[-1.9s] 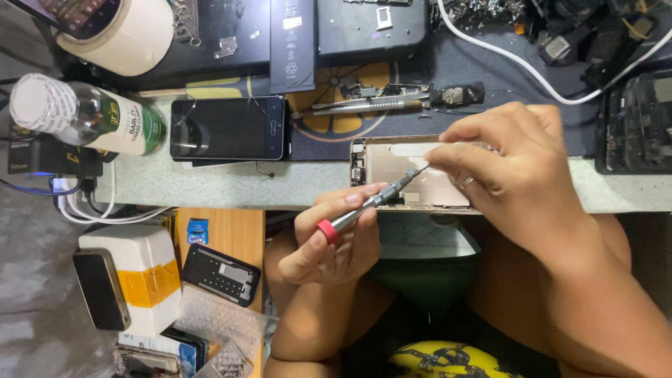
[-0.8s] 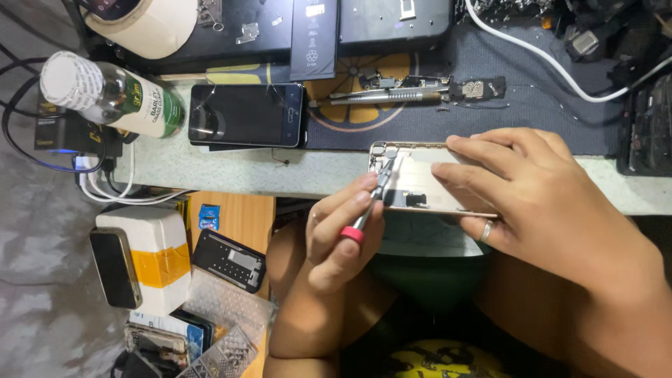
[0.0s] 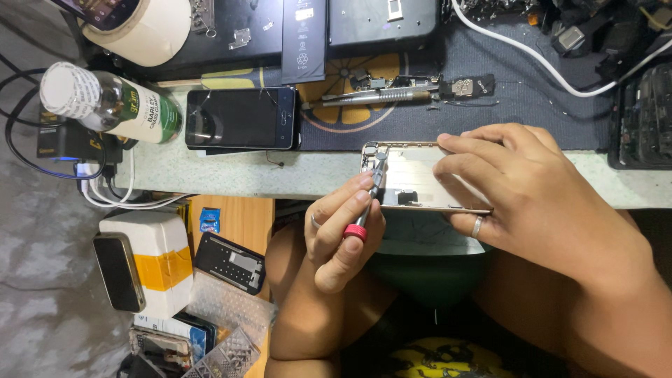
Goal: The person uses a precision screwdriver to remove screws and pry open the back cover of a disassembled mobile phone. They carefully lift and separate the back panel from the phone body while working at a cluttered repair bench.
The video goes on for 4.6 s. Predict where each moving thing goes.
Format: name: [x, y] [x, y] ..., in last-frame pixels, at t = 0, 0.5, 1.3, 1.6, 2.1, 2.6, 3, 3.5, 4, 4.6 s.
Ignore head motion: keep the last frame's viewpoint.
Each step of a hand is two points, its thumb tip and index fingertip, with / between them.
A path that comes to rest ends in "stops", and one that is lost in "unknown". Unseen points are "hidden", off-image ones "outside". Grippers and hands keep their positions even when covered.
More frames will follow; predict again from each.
precision screwdriver with red cap: [371, 195] [380, 198] [381, 192] [383, 196] [374, 193] [383, 195] [380, 192] [378, 191] [363, 195] [385, 203]
left hand: [378, 193]/[351, 227] [393, 204]/[375, 242] [390, 227]/[372, 228] [394, 208]/[375, 236] [403, 201]/[361, 236] [408, 206]/[382, 241] [402, 199]/[370, 237] [384, 192]/[364, 234] [369, 196]/[335, 232] [390, 209]/[345, 236]
right hand: [453, 219]/[444, 169] [455, 222]/[451, 177] [454, 216]/[458, 177] [454, 219]/[457, 178] [457, 219]/[457, 176] [455, 222]/[458, 179] [458, 219]/[468, 181] [454, 222]/[465, 187] [441, 221]/[448, 168] [427, 169]/[426, 138]

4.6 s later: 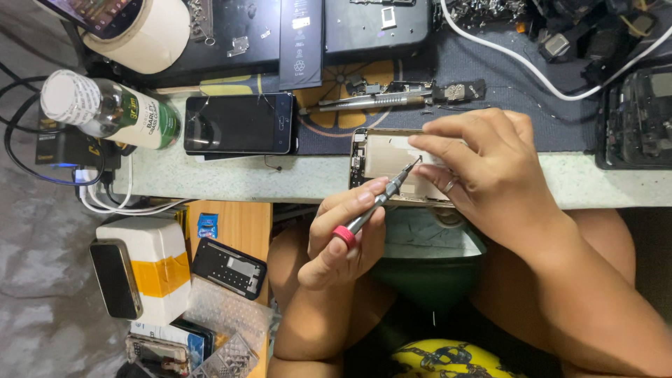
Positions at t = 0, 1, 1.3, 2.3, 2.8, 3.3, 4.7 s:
precision screwdriver with red cap: [378, 202] [350, 184] [327, 177] [308, 169] [309, 165] [308, 171] [283, 143]
gold phone back housing: [422, 169] [422, 169] [422, 169] [420, 159] [416, 171] [415, 163] [411, 178]
left hand: [383, 208]/[340, 232] [353, 193]/[302, 205] [325, 188]/[273, 199] [290, 179]/[247, 183] [287, 169]/[242, 160] [286, 173]/[240, 169] [309, 134]/[309, 116]
right hand: [419, 170]/[417, 140] [498, 103]/[471, 93] [458, 119]/[464, 107] [461, 196]/[446, 145] [442, 217]/[437, 143] [434, 213]/[438, 132] [448, 187]/[445, 170]

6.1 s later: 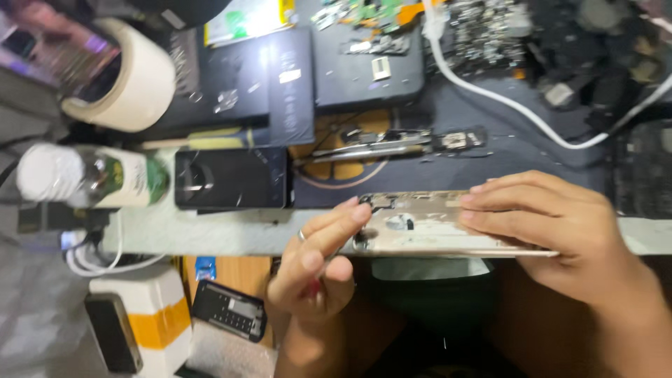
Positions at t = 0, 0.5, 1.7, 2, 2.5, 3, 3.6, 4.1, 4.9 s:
precision screwdriver with red cap: [330, 257] [317, 227] [356, 282] [364, 269] [363, 265] [364, 268] [370, 267] [373, 263] [378, 263]
gold phone back housing: [452, 224] [457, 235] [453, 240] stops
left hand: [351, 276]/[313, 251] [330, 227]/[287, 215] [361, 326]/[361, 285] [360, 300]/[368, 263] [369, 276]/[366, 280] [372, 276]/[365, 292] [382, 269]/[369, 294] [384, 284]/[362, 301] [393, 284]/[378, 301]
right hand: [504, 237]/[469, 213] [509, 248]/[473, 221] [498, 252]/[463, 220] [494, 251]/[461, 222] [503, 255]/[461, 227] [501, 256]/[460, 228] [498, 253]/[457, 227] [490, 245]/[461, 225] [490, 245]/[464, 226]

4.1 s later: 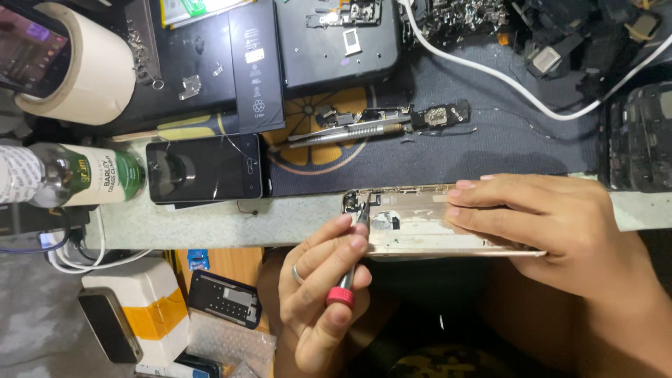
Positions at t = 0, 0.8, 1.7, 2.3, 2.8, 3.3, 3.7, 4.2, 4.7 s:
precision screwdriver with red cap: [353, 255] [358, 255] [356, 248] [356, 245] [352, 243] [348, 241] [344, 239] [304, 262] [307, 231]
gold phone back housing: [440, 220] [440, 220] [443, 218] [444, 218] [444, 218] [445, 218] [443, 218] [439, 217] [423, 193]
left hand: [368, 275]/[338, 300] [378, 274]/[357, 298] [365, 259]/[342, 294] [363, 254]/[340, 284] [370, 251]/[340, 299] [367, 243]/[328, 295] [363, 243]/[319, 285] [309, 265]/[251, 313] [295, 237]/[241, 267]
right hand: [484, 224]/[452, 206] [484, 224]/[455, 207] [486, 221]/[454, 204] [486, 223]/[452, 205] [493, 226]/[455, 205] [486, 222]/[454, 204] [488, 225]/[455, 205] [476, 219]/[457, 203] [448, 236]/[447, 186]

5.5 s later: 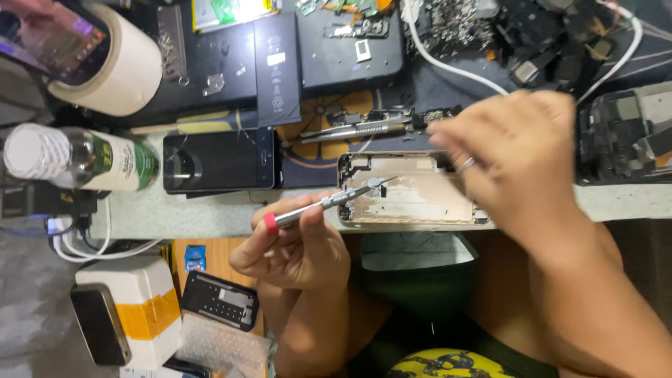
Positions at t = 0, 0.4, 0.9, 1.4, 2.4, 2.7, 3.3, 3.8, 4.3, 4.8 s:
precision screwdriver with red cap: [326, 203] [328, 202] [315, 209] [341, 222] [349, 210] [356, 215] [364, 220] [371, 217] [365, 216] [371, 214]
left hand: [309, 212]/[265, 225] [314, 209]/[268, 220] [297, 218]/[251, 230] [351, 240]/[309, 263] [359, 219]/[330, 237] [370, 225]/[341, 240] [374, 242]/[366, 234] [382, 233]/[363, 254] [369, 231]/[350, 254] [383, 226]/[360, 254]
right hand: [439, 140]/[444, 133] [443, 121]/[437, 107] [420, 240]/[399, 185] [428, 228]/[411, 185] [429, 233]/[412, 197] [431, 233]/[414, 196] [431, 234]/[412, 197] [434, 240]/[416, 200] [433, 241]/[415, 202] [429, 240]/[417, 200]

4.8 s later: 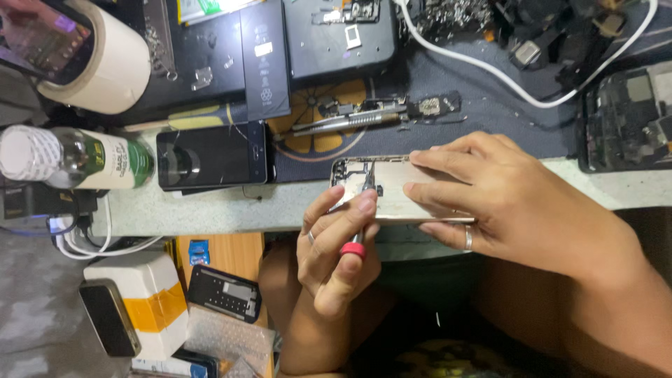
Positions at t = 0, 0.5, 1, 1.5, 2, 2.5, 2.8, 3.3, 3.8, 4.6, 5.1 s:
precision screwdriver with red cap: [363, 210] [346, 211] [356, 211] [352, 208] [353, 208] [352, 210] [352, 210] [337, 206] [333, 208] [346, 223] [343, 221]
left hand: [378, 222]/[348, 255] [370, 215]/[332, 235] [372, 220]/[342, 261] [365, 220]/[334, 255] [363, 203]/[332, 251] [366, 208]/[334, 253] [363, 209]/[335, 237] [337, 209]/[294, 244] [333, 208]/[289, 239] [343, 228]/[288, 250] [336, 225]/[283, 248]
right hand: [428, 234]/[414, 192] [427, 230]/[411, 187] [429, 230]/[413, 190] [429, 237]/[412, 193] [424, 237]/[412, 194] [426, 235]/[410, 194] [427, 236]/[411, 194] [426, 234]/[409, 195] [426, 239]/[427, 190] [418, 193]/[397, 177] [424, 166]/[425, 157]

